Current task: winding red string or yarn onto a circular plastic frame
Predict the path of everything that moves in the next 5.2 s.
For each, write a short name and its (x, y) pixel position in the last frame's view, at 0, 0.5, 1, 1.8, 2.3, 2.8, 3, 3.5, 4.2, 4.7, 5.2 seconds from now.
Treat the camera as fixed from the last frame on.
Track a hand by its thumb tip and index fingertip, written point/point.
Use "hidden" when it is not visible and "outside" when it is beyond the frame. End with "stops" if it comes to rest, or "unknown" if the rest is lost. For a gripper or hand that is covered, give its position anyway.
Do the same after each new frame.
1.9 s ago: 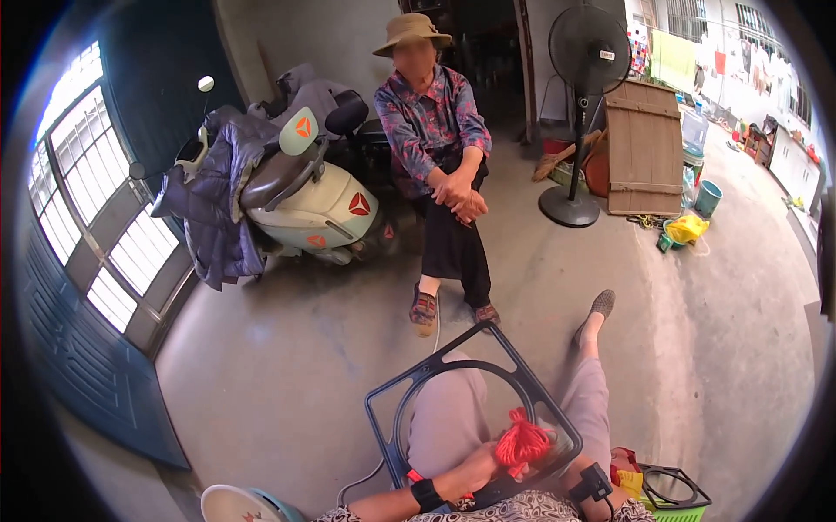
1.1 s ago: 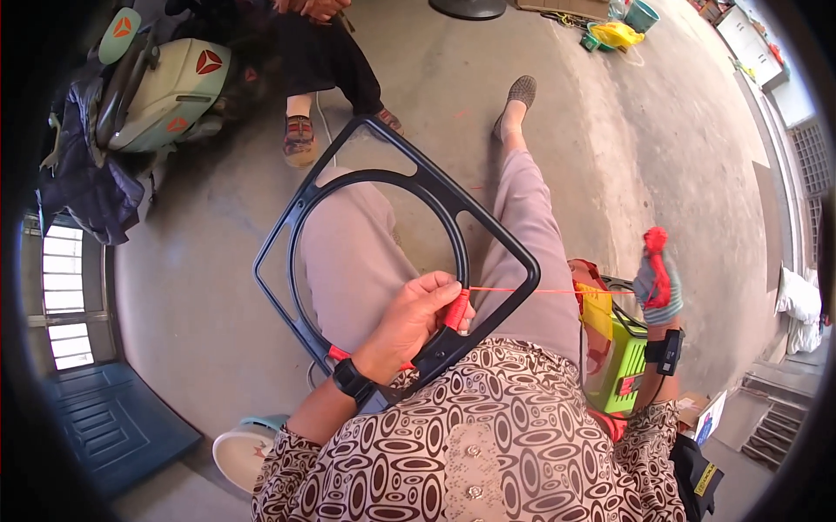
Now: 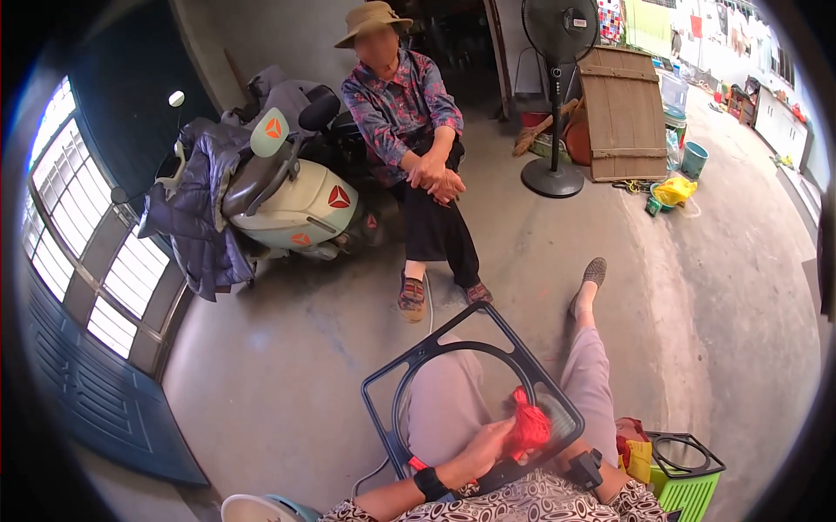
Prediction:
bundle of red string: (528, 425) (517, 425) (590, 387) (661, 413) (626, 426) (628, 427) (628, 427) (628, 425) (534, 431) (528, 403) (656, 423)
left hand: (517, 420)/(532, 431) (505, 423)/(519, 437) (528, 434)/(538, 441) (526, 424)/(530, 435) (525, 429)/(529, 439) stops
right hand: (530, 408)/(520, 404) (521, 415)/(511, 404) (606, 378)/(593, 379) (673, 397)/(657, 402) (638, 408)/(625, 415) (637, 410)/(626, 416) (641, 410)/(626, 415) (642, 410)/(626, 413) (546, 424)/(536, 413) (558, 384)/(538, 384) (672, 401)/(653, 411)

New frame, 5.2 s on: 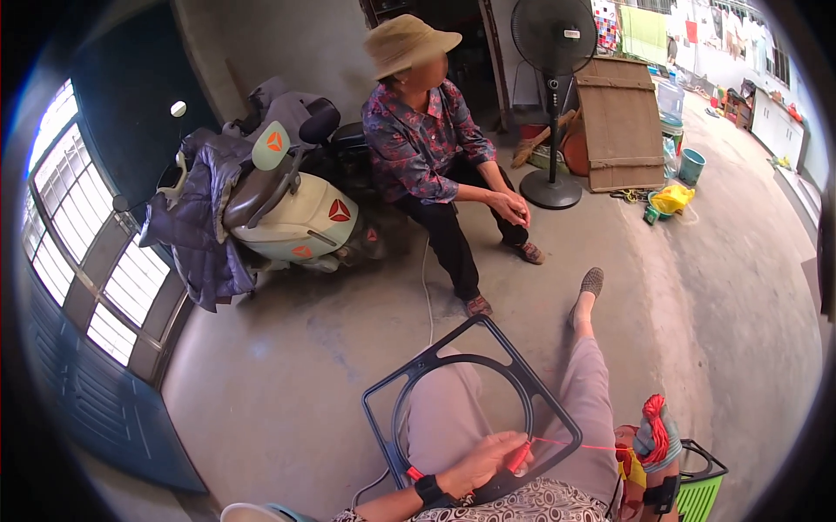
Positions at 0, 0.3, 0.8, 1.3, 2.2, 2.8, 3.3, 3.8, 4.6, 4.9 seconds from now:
bundle of red string: (656, 428) (603, 439) (529, 439) (619, 405) (648, 428) (538, 442) (650, 415) (681, 424) (517, 440) (649, 401)
right hand: (672, 405)/(653, 416) (615, 424)/(600, 425) (534, 420)/(506, 426) (634, 388)/(617, 391) (662, 418)/(651, 418) (540, 439)/(520, 444) (665, 391)/(653, 391) (696, 401)/(679, 406) (540, 420)/(533, 411) (665, 379)/(652, 382)

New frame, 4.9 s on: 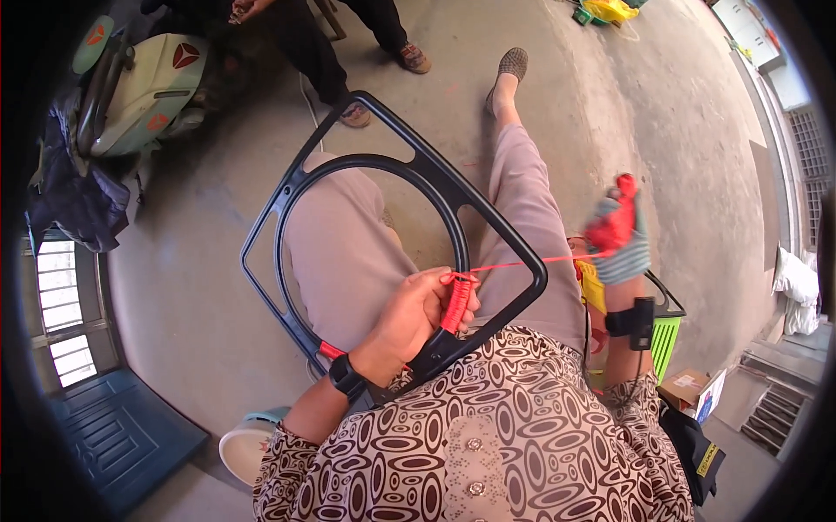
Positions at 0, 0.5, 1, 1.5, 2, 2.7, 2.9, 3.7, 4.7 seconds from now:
bundle of red string: (615, 218) (641, 255) (531, 322) (526, 298) (668, 256) (471, 275) (457, 269) (649, 245) (457, 278)
left hand: (444, 268)/(473, 282) (461, 278)/(474, 286) (454, 277)/(465, 286) (455, 280)/(464, 290) (455, 284)/(459, 294) (445, 280)/(452, 283) (434, 273)/(453, 273) (438, 267)/(464, 281) (438, 277)/(457, 276)
right hand: (634, 193)/(618, 193) (655, 228)/(638, 230) (516, 331)/(514, 308) (506, 322)/(500, 297) (678, 229)/(662, 226) (459, 265)/(447, 228) (454, 288)/(445, 280) (660, 226)/(642, 223) (457, 243)/(426, 241)

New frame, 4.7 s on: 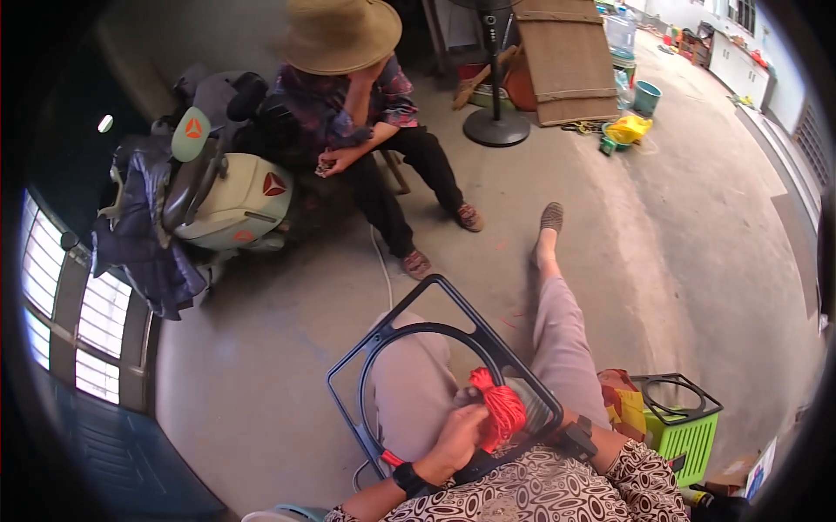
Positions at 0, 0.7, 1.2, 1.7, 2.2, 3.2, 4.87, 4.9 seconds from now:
bundle of red string: (500, 408) (628, 379) (598, 380) (596, 379) (542, 398) (590, 359) (587, 400) (589, 402)
right hand: (501, 382)/(478, 381) (639, 349)/(629, 358) (609, 353)/(596, 367) (608, 353)/(595, 368) (556, 391)/(546, 381) (598, 333)/(584, 333) (601, 365)/(581, 381) (603, 367)/(584, 382)

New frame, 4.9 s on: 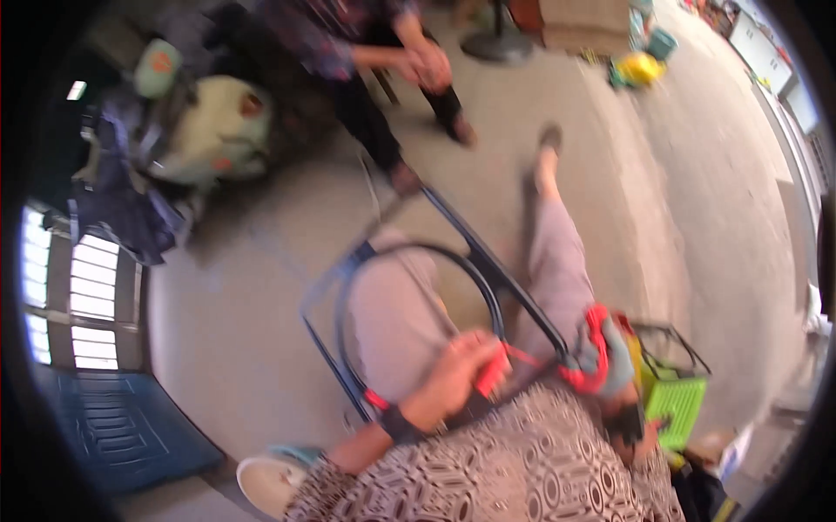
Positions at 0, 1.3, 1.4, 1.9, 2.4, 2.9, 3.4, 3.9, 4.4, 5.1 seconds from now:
bundle of red string: (593, 350) (522, 345) (499, 352) (536, 278) (686, 318) (546, 361) (497, 347) (670, 302) (557, 351) (542, 279)
left hand: (492, 336)/(496, 349) (492, 349)/(502, 353) (492, 347)/(506, 346) (487, 339)/(508, 344) (499, 339)/(513, 347) (500, 346)/(502, 352) (480, 338)/(503, 344) (483, 337)/(503, 345) (494, 341)/(495, 345) (474, 330)/(504, 343)
right hand: (610, 314)/(590, 328) (516, 346)/(506, 323) (502, 339)/(497, 316) (561, 269)/(537, 271) (693, 298)/(680, 295) (557, 355)/(545, 338) (510, 323)/(485, 329) (677, 283)/(666, 278) (566, 345)/(556, 324) (567, 261)/(549, 262)

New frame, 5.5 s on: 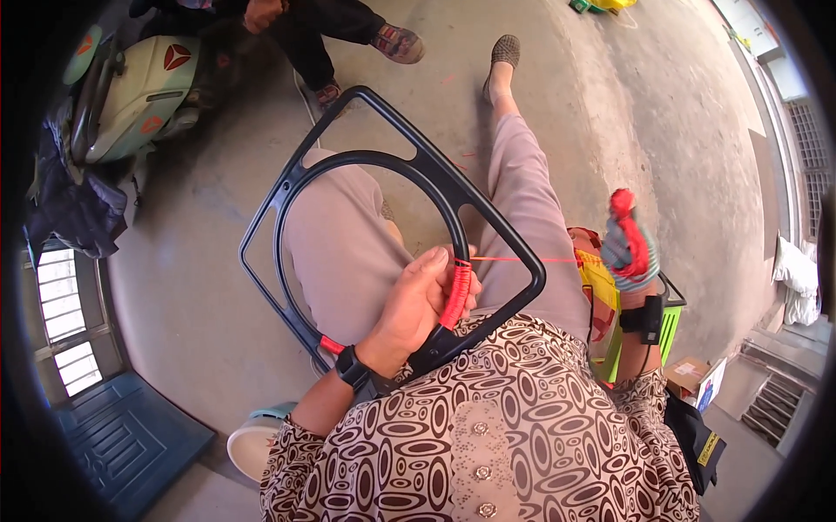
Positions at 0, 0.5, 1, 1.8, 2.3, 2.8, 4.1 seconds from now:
black square plastic frame with circular ring: (374, 248) (362, 256) (359, 259) (368, 244) (372, 249) (377, 255) (343, 270)
bundle of red string: (628, 235) (576, 241) (563, 237) (602, 237) (617, 230) (479, 275) (434, 279)
left hand: (440, 254)/(471, 261) (456, 264)/(468, 273) (455, 269)/(460, 277) (447, 258)/(451, 268) (456, 270)/(458, 279) (455, 276)/(462, 278) (419, 282)/(432, 265)
right hand: (632, 211)/(615, 211) (582, 221)/(576, 211) (569, 216)/(566, 220) (612, 213)/(608, 212) (626, 207)/(616, 208) (485, 272)/(463, 256) (434, 181)/(423, 180)

